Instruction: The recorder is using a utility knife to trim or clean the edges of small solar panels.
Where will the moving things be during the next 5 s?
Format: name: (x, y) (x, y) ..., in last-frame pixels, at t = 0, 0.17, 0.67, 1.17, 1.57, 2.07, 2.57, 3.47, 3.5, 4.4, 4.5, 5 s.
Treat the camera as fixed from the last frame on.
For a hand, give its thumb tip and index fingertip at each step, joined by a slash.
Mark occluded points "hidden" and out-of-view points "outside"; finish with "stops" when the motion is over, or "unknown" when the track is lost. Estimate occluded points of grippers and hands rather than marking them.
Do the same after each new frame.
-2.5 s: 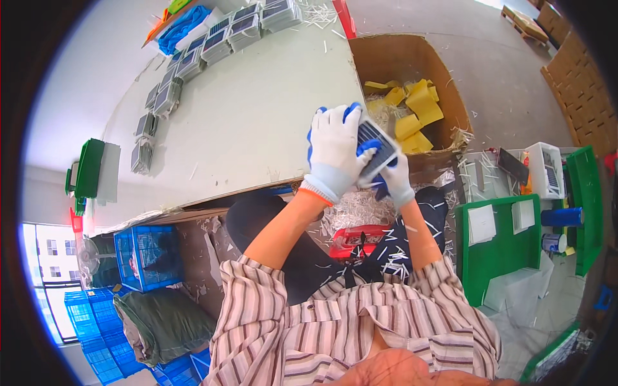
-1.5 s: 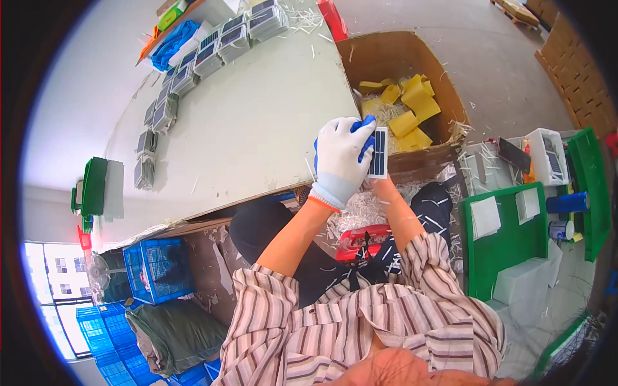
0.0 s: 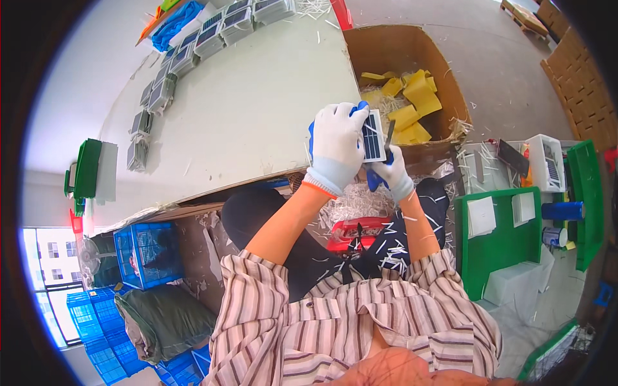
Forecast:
small solar panel with white back: (365, 137) (361, 140) (355, 140) (369, 136) (366, 138) (409, 190) (430, 236) (441, 233) (443, 232) (490, 220) stops
black utility knife: (388, 150) (362, 201) (356, 205) (377, 170) (395, 140) (454, 201) (477, 220) (471, 238) (472, 241) (461, 214) (459, 209) (445, 194)
left hand: (357, 133)/(367, 109) (355, 133)/(366, 111) (353, 130)/(363, 110) (361, 132)/(362, 108) (358, 126)/(353, 92) (403, 185)/(405, 156) (429, 219)/(440, 220) (434, 216)/(443, 220) (435, 216)/(443, 218) (440, 249)/(447, 234) (437, 245)/(440, 240) (454, 213)/(450, 214)
right hand: (365, 163)/(363, 157) (351, 212)/(354, 204) (354, 210)/(353, 205) (358, 132)/(367, 122) (379, 140)/(388, 121) (433, 203)/(432, 196) (462, 212)/(458, 211) (460, 236)/(467, 227) (459, 238)/(463, 229) (460, 216)/(459, 209) (455, 209)/(463, 203) (489, 232)/(496, 234)

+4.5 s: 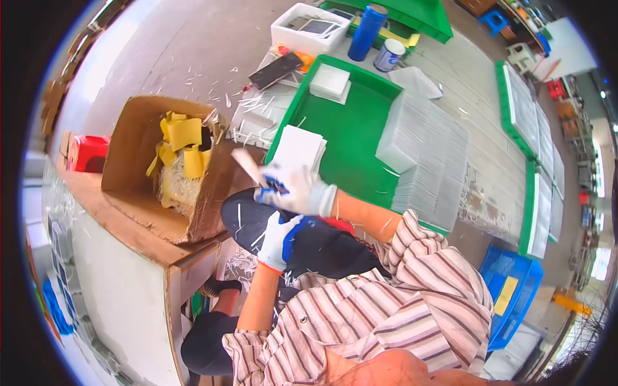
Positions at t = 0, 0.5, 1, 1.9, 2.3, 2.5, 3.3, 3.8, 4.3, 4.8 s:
black utility knife: (268, 181) (261, 176) (258, 183) (268, 167) (269, 168) (258, 184) (268, 215) (268, 219) (258, 229) (255, 238)
stack of white-backed panels: (299, 152) (299, 152) (299, 152) (311, 152) (310, 154) (338, 155) (391, 167) hidden hidden hidden
left hand: (302, 216)/(302, 205) (285, 175)/(285, 178) (284, 183)/(286, 181) (290, 168)/(287, 174) (289, 170)/(288, 174) (279, 185)/(281, 183) (294, 221)/(295, 212) (291, 223)/(294, 216) (281, 231)/(283, 222) (279, 240)/(281, 229)
right hand: (262, 191)/(268, 171) (329, 142)/(339, 131) (380, 173)/(384, 173) (299, 145)/(306, 140) (307, 160)/(303, 147) (334, 165)/(333, 141) (388, 181)/(405, 143) (369, 177)/(363, 149) (388, 185)/(385, 167) (397, 187)/(417, 152)

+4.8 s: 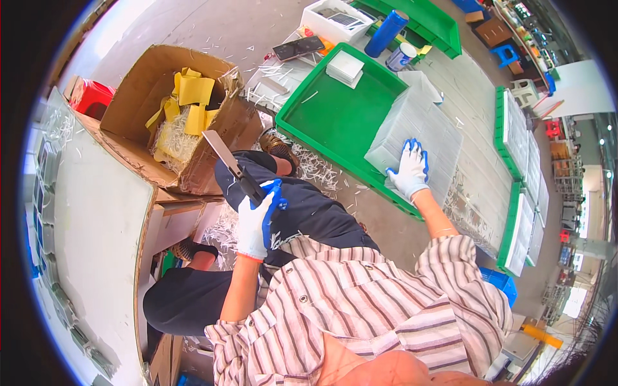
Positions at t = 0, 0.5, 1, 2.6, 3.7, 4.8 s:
black utility knife: (249, 186) (241, 201) (241, 195) (157, 178) (138, 224) (238, 237)
bunch of untrimmed solar panels: hidden hidden hidden (65, 297) (78, 233) (86, 237)
left hand: (273, 190)/(276, 183) (266, 205)/(269, 196) (265, 213)/(265, 210) (63, 306)/(72, 315) (74, 232)/(71, 240) (220, 240)/(211, 210)
right hand: (388, 170)/(410, 140) (405, 149)/(408, 141) (367, 144)/(365, 136) (174, 214)/(165, 211) (129, 229)/(127, 225) (223, 216)/(214, 233)

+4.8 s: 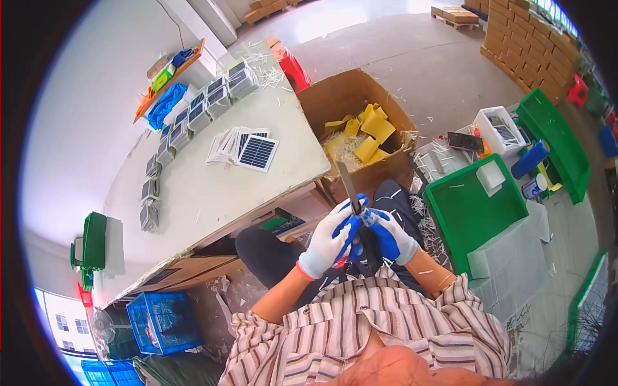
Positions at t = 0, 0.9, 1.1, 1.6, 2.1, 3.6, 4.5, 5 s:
black utility knife: (365, 232) (286, 210) (318, 225) (354, 230) (355, 223) (359, 226) (352, 219) (353, 229)
worn knife blade: hidden (356, 212) (392, 151) (346, 155) (346, 155) (346, 155) (346, 155) hidden
fresh knife blade: hidden hidden hidden hidden hidden hidden (381, 191) (367, 200)
left hand: (356, 223)/(362, 205) (259, 199)/(275, 183) (291, 206)/(314, 195) (360, 215)/(366, 212) (363, 218)/(366, 213) (367, 226)/(370, 223) (362, 218)/(364, 215) (361, 233)/(361, 226)
right hand: (367, 213)/(352, 219) (373, 214)/(370, 223) (392, 154)/(382, 161) (367, 198)/(362, 193) (369, 199)/(364, 194) (447, 169)/(451, 169) (380, 197)/(381, 196) (369, 211)/(370, 206)

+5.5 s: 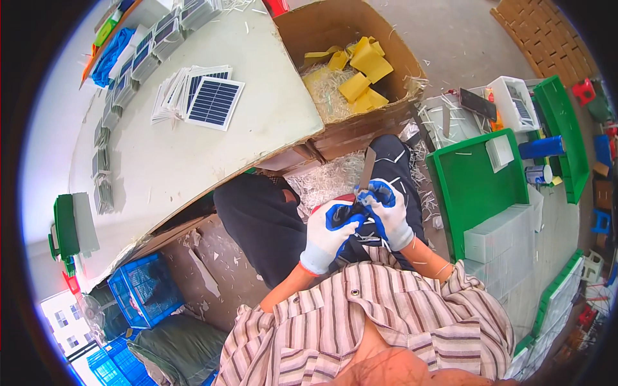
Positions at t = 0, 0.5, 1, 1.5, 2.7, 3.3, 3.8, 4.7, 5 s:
black utility knife: (345, 214) (343, 216) (319, 215) (293, 199) (323, 199) (316, 195) (314, 190) hidden hidden
fresh knife blade: (366, 174) (368, 175) (378, 167) (353, 230) (355, 216) (338, 206) hidden hidden hidden
left hand: (357, 221)/(355, 207) (357, 219)/(354, 207) (299, 187)/(311, 177) (263, 174)/(277, 163) (296, 173)/(310, 161) (288, 171)/(302, 159) (287, 171)/(301, 156) (323, 201)/(331, 198) (320, 238)/(323, 232)
right hand: (363, 196)/(365, 186) (359, 197)/(362, 188) (374, 199)/(375, 192) (371, 247)/(370, 240) (368, 212)/(362, 213) (369, 222)/(363, 201) (353, 212)/(351, 194) (349, 99)/(350, 95) (335, 115)/(332, 112)

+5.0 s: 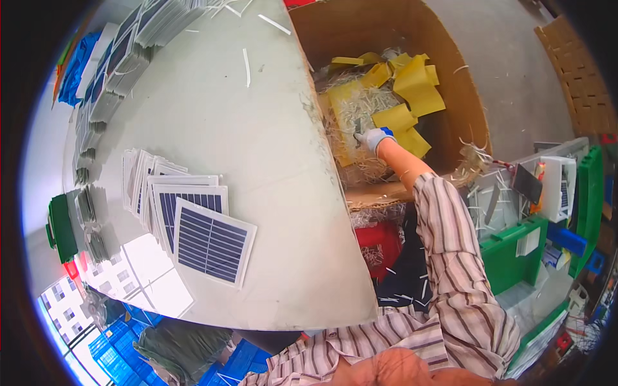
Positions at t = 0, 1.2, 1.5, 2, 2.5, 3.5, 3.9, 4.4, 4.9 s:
black utility knife: hidden hidden hidden (359, 325) hidden hidden hidden (401, 306) (391, 300)
bunch of untrimmed solar panels: (193, 222) (193, 222) (193, 222) (193, 222) (193, 222) (193, 222) (193, 222) (193, 222) (169, 215)
left hand: (334, 294)/(336, 284) (350, 288)/(354, 279) (362, 295)/(366, 283) (359, 328)/(366, 305) outside outside outside outside (237, 238)/(199, 203)
right hand: (362, 142)/(359, 136) (383, 149)/(383, 145) (403, 160)/(404, 143) (376, 332)/(369, 318) (397, 324)/(391, 310) (386, 319)/(380, 312) (380, 329)/(375, 322) (398, 313)/(393, 304) (390, 310)/(383, 290)

